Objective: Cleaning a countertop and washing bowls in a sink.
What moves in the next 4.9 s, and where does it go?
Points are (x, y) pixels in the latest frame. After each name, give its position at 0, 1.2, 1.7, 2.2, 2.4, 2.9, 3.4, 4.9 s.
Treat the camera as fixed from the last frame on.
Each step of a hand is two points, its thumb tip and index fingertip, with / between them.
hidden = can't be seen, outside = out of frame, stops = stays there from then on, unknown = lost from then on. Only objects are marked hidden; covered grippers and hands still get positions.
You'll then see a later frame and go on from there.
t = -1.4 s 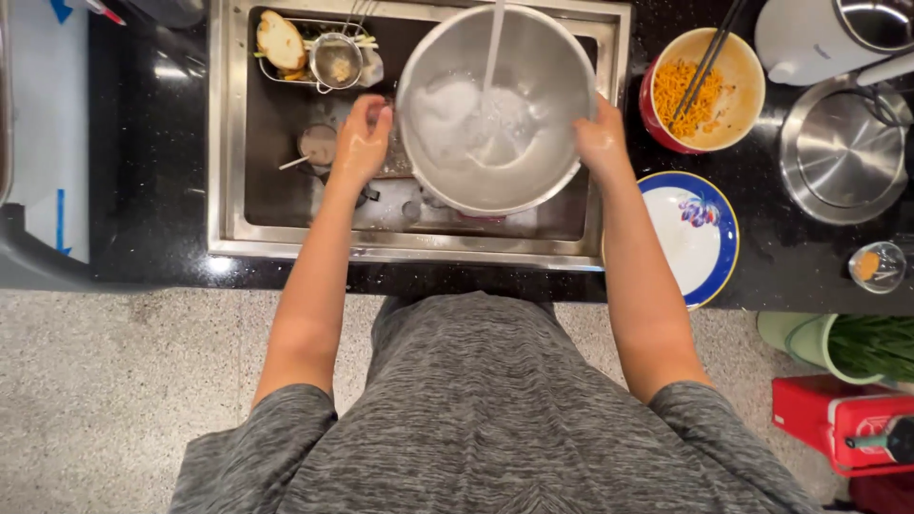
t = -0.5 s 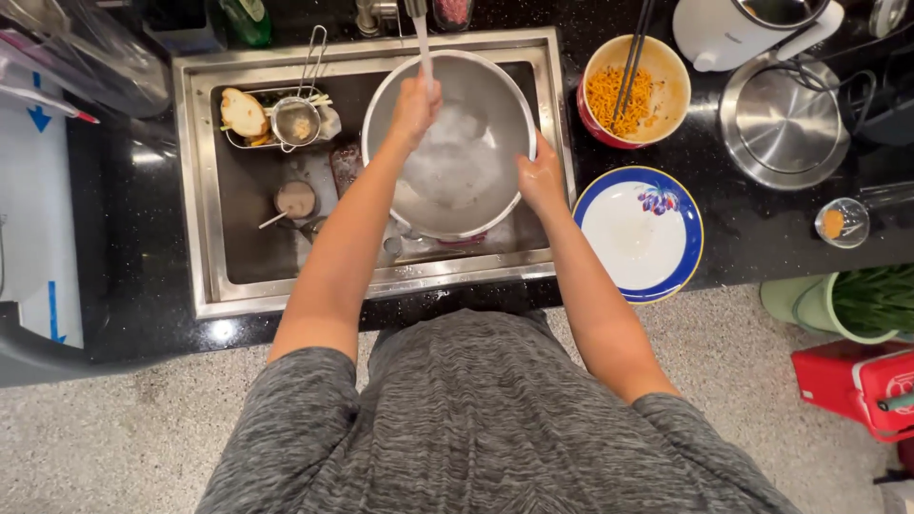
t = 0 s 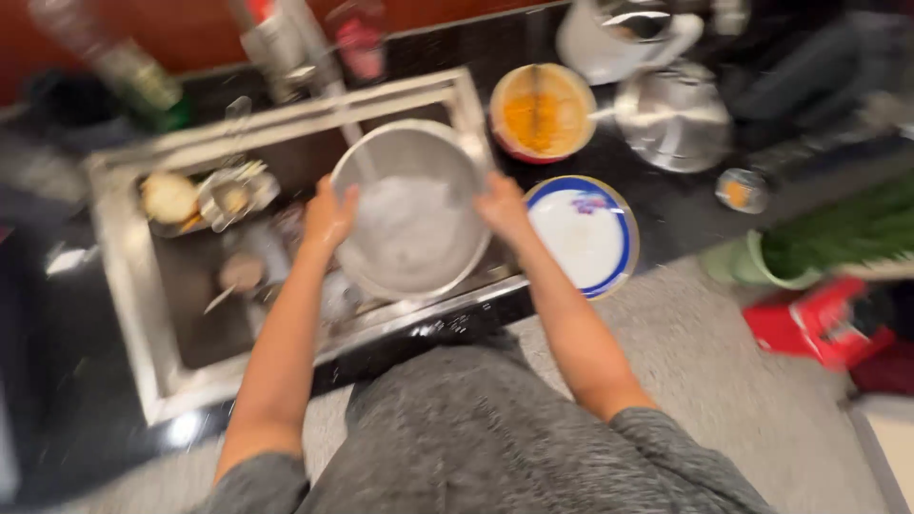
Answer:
large stainless steel mixing bowl: (411, 210) (358, 217) (348, 249) (296, 273) (306, 255) (398, 246) (414, 222) (312, 250)
left hand: (355, 187)/(334, 177) (330, 285)/(338, 279) (307, 317)/(261, 298) (284, 344)/(245, 336) (295, 329)/(300, 316) (340, 297)/(351, 295) (375, 128)/(379, 130) (272, 317)/(268, 304)
right hand: (477, 200)/(476, 181) (426, 214)/(423, 200) (378, 200)/(380, 202) (347, 193)/(370, 212) (365, 181)/(385, 195) (460, 224)/(461, 217) (478, 242)/(482, 199) (364, 212)/(363, 202)

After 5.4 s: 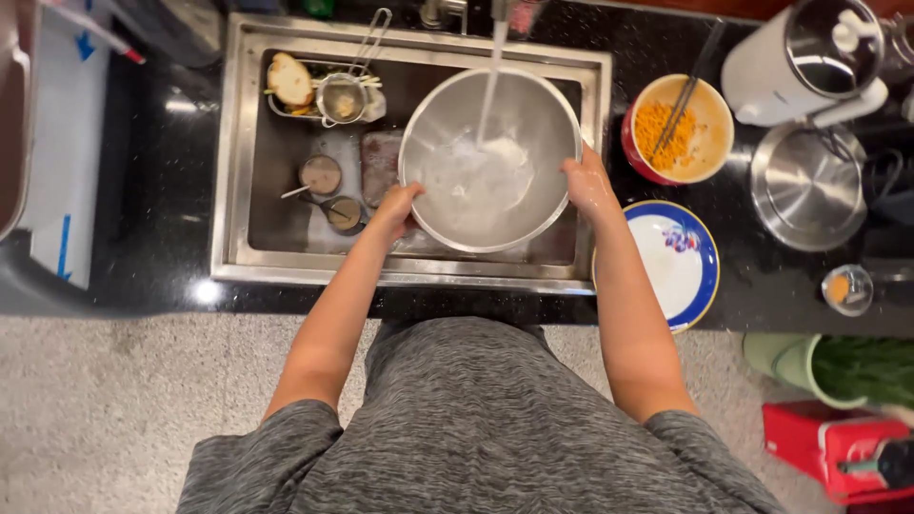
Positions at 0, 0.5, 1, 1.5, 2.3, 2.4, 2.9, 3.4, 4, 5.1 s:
large stainless steel mixing bowl: (490, 160) (479, 173) (446, 143) (413, 111) (447, 156) (472, 161) (528, 163) (498, 118) (505, 163) (476, 154)
left hand: (424, 190)/(428, 192) (398, 176)/(402, 161) (387, 180)/(384, 159) (338, 179)/(333, 122) (371, 171)/(374, 163) (398, 160)/(405, 159) (549, 60)/(534, 68) (501, 175)/(499, 123) (385, 141)/(380, 129) (428, 107)/(440, 86)
right hand: (562, 166)/(558, 146) (545, 196)/(542, 187) (514, 176)/(512, 161) (461, 112)/(453, 116) (513, 146)/(506, 137) (543, 159)/(537, 150) (603, 183)/(609, 151) (576, 134)/(589, 114) (572, 173)/(566, 159) (516, 90)/(485, 74)

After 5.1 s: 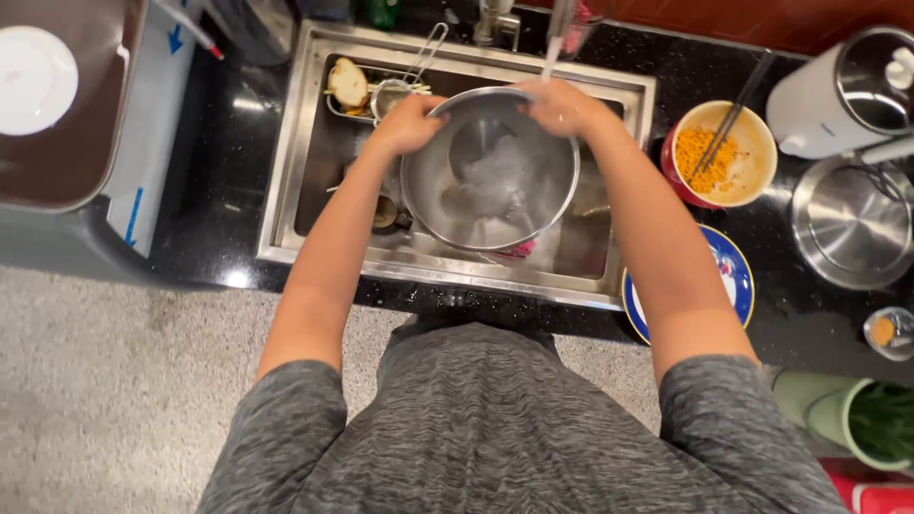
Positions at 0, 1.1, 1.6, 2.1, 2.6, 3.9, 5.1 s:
large stainless steel mixing bowl: (490, 168) (482, 122) (517, 149) (432, 143) (410, 104) (725, 293) (813, 255)
left hand: (446, 121)/(459, 102) (435, 184)/(430, 167) (449, 156)/(448, 147) (383, 164)/(365, 96) (318, 159)/(285, 115) (675, 310)/(682, 277) (628, 275)/(615, 297)
right hand: (532, 109)/(503, 92) (555, 154)/(554, 144) (588, 164)/(584, 140) (486, 182)/(478, 185) (487, 109)/(477, 109) (770, 391)/(773, 380) (847, 386)/(816, 365)

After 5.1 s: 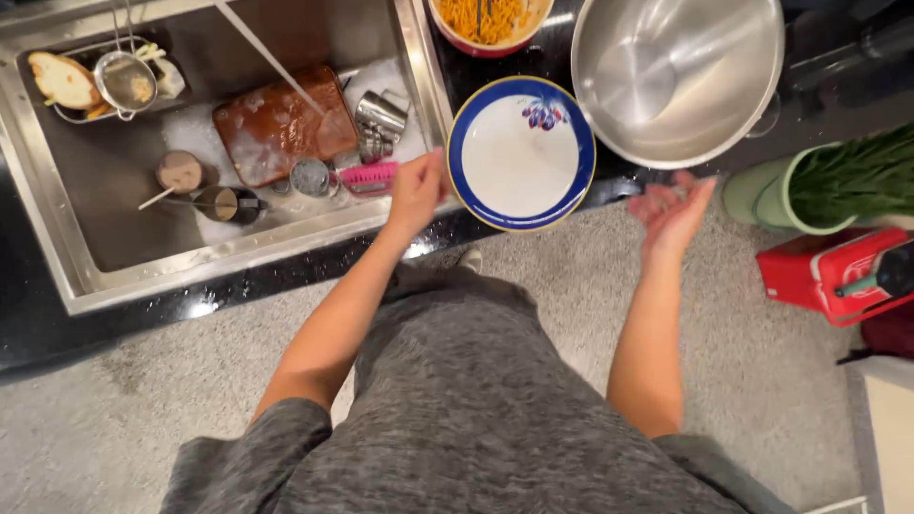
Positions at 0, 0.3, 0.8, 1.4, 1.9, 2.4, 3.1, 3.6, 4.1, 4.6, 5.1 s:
trash bin with black liner: hidden hidden hidden hidden hidden hidden (665, 179) (665, 179) (743, 203) (737, 198) (731, 251)
stainless steel cabinet door (left-hinged): hidden hidden hidden hidden hidden (638, 232) (588, 253) (648, 321) stops
stainless steel cabinet door (right-hinged): hidden hidden hidden hidden hidden (779, 229) outside stops
left hand: (439, 154)/(445, 183) (292, 106)/(307, 146) outside outside (410, 180)/(420, 186) (533, 287)/(544, 290) (608, 342)/(560, 320) (707, 318)/(674, 295) (674, 268)/(673, 252) (667, 273)/(673, 263) (659, 284)/(649, 288)
right hand: (706, 192)/(680, 184) (549, 183)/(548, 187) (306, 110)/(301, 114) (326, 127)/(320, 128) (654, 243)/(627, 229) (740, 187)/(700, 156) (683, 308)/(666, 309) (711, 264)/(695, 263) (729, 166)/(707, 163) (741, 181)/(718, 182) (730, 276)/(718, 277)

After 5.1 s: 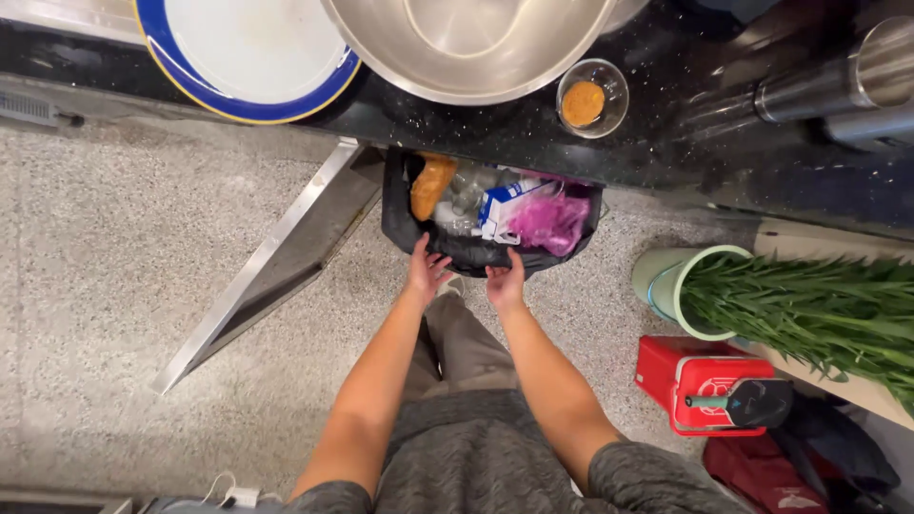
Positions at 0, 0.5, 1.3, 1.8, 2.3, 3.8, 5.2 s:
red bowl with cream interior: outside outside outside outside outside (438, 199) (428, 195)
pair of black chopsticks: outside outside outside outside outside (470, 217) (450, 212)
trash bin with black liner: (493, 211) (481, 227) (398, 191) stops
left hand: (425, 236)/(429, 241) (415, 257)/(416, 266) (412, 209)/(425, 205) outside outside (384, 201)/(372, 178) (379, 187)/(373, 167)
right hand: (513, 248)/(507, 248) (495, 261)/(500, 267) (442, 234)/(429, 224) outside outside (421, 230)/(427, 229) (424, 236)/(418, 224)

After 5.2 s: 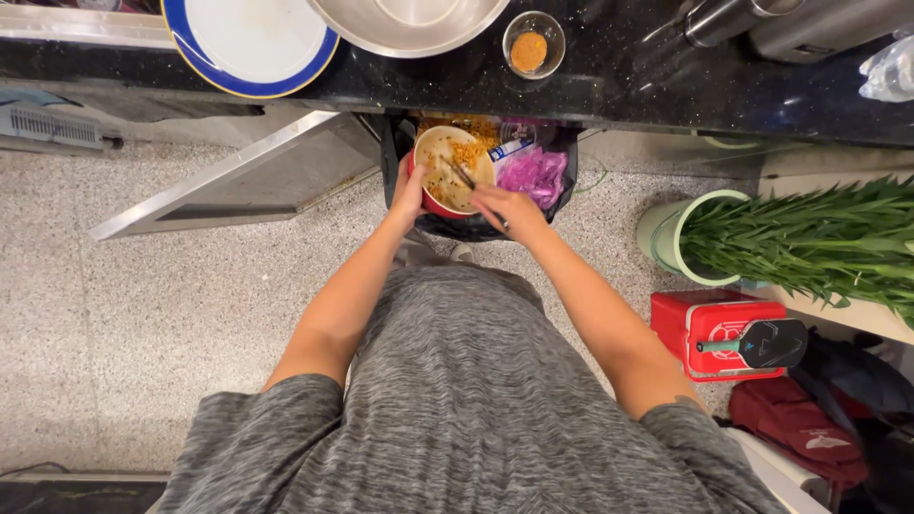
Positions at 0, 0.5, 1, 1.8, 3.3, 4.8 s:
pair of black chopsticks: (473, 187) (483, 180) (482, 189) (476, 179) (506, 173) (471, 183)
left hand: (425, 165)/(413, 146) (416, 166)/(403, 142) (414, 166)/(404, 137) (422, 158)/(400, 132) (415, 160)/(401, 145) (416, 162)/(400, 152)
right hand: (480, 207)/(474, 196) (485, 195)/(480, 187) (479, 193)/(474, 188) (481, 197)/(476, 189) (493, 180)/(490, 173) (470, 186)/(466, 182)

